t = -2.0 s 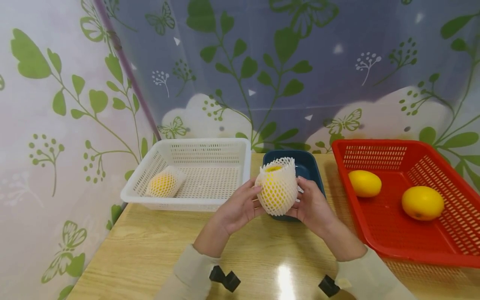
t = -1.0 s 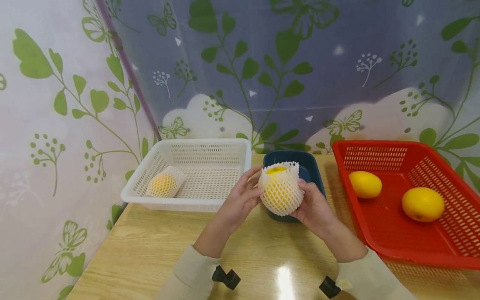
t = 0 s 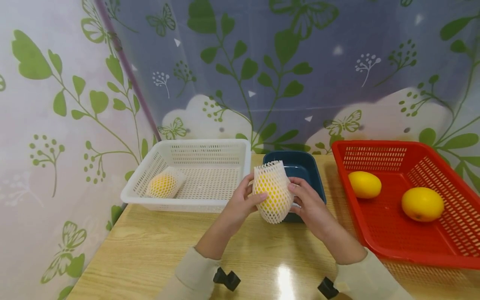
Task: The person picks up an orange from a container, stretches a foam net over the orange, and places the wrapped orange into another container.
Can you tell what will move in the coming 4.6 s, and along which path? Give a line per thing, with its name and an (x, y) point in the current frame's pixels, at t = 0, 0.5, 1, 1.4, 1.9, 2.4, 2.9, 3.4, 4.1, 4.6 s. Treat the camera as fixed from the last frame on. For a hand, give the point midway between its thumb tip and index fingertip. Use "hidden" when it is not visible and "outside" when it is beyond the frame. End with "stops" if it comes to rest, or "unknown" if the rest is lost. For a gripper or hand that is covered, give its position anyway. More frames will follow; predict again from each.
orange wrapped in white foam net: (272, 193) (273, 194) (274, 204) (281, 214) (283, 232) (285, 240) (286, 247) (285, 239) (283, 240) (276, 236)
left hand: (263, 181) (265, 182) (268, 189) (271, 199) (273, 215) (277, 221) (280, 225) (273, 219) (273, 220) (269, 217)
right hand: (285, 181) (282, 184) (282, 190) (288, 199) (290, 214) (290, 220) (290, 228) (290, 218) (290, 222) (291, 213)

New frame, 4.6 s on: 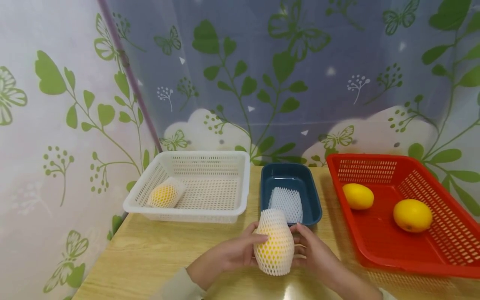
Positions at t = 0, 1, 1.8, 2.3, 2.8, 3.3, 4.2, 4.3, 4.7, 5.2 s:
orange wrapped in white foam net: (274, 244) (218, 180) (197, 179) (196, 181) (192, 186) (194, 192) stops
left hand: (267, 225) (214, 169) (193, 170) (198, 176) (195, 182) (199, 186) (201, 179) (201, 178) (198, 172) (200, 164)
right hand: (289, 221) (252, 197) (237, 189) (237, 190) (237, 193) (236, 194) (237, 194) (237, 194) (237, 193) (251, 191)

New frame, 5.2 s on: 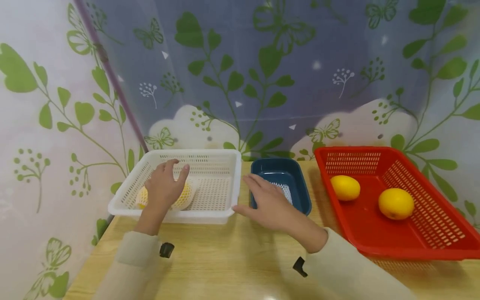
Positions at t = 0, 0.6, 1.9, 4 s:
orange: (395, 203) (395, 203) hidden (393, 187)
left hand: (187, 162) (257, 181) (355, 221) (347, 213)
right hand: (240, 188) (304, 186) unknown

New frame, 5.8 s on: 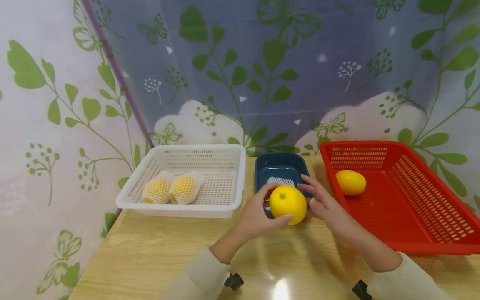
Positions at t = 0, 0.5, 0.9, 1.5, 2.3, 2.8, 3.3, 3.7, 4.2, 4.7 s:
orange: (288, 205) (281, 224) (283, 234) (283, 238) stops
white foam net sleeve: (280, 182) (280, 182) (280, 182) (280, 182) (280, 182) (280, 182) (280, 182) (275, 192) (274, 192) (278, 184)
left hand: (285, 199) (280, 217) (281, 227) (282, 233) (281, 228) (280, 229) stops

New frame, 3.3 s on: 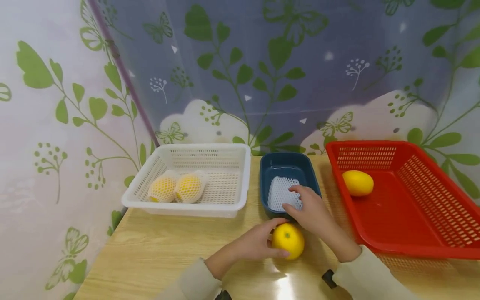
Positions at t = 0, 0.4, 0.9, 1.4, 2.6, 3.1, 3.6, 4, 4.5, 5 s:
white foam net sleeve: (283, 193) (281, 193) (280, 193) (284, 185) (294, 206) (292, 211) (272, 240) (263, 236) (287, 232) (292, 224)
left hand: (287, 231) (287, 232) (288, 233) (287, 233) (270, 187) (268, 193) (278, 202) (277, 204) (271, 202) (269, 201)
right hand: (285, 195) (283, 194) (286, 195) (287, 184) (297, 201) (298, 203) (290, 196) (285, 208) (288, 208) unknown

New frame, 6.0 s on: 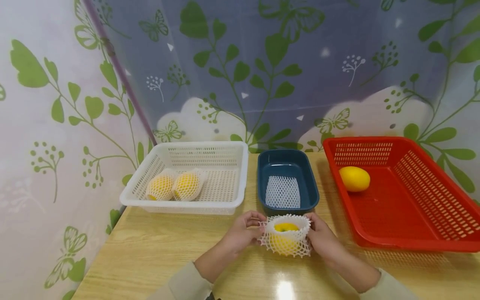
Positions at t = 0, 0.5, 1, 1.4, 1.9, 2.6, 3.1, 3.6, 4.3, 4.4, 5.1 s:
orange: (284, 238) (284, 238) (285, 236) (283, 226) (282, 215) (281, 209) (277, 205) (275, 203) (273, 204) (273, 204) (279, 203)
white foam net sleeve: (287, 235) (286, 237) (285, 234) (283, 220) (280, 204) (280, 201) (279, 199) (278, 198) (280, 199) stops
left hand: (265, 220) (267, 226) (269, 224) (269, 212) (269, 199) (266, 194) stops
right hand: (297, 220) (299, 221) (296, 221) (295, 211) (290, 197) (288, 194) (288, 192) (286, 190) (287, 192) (288, 192) (290, 186)

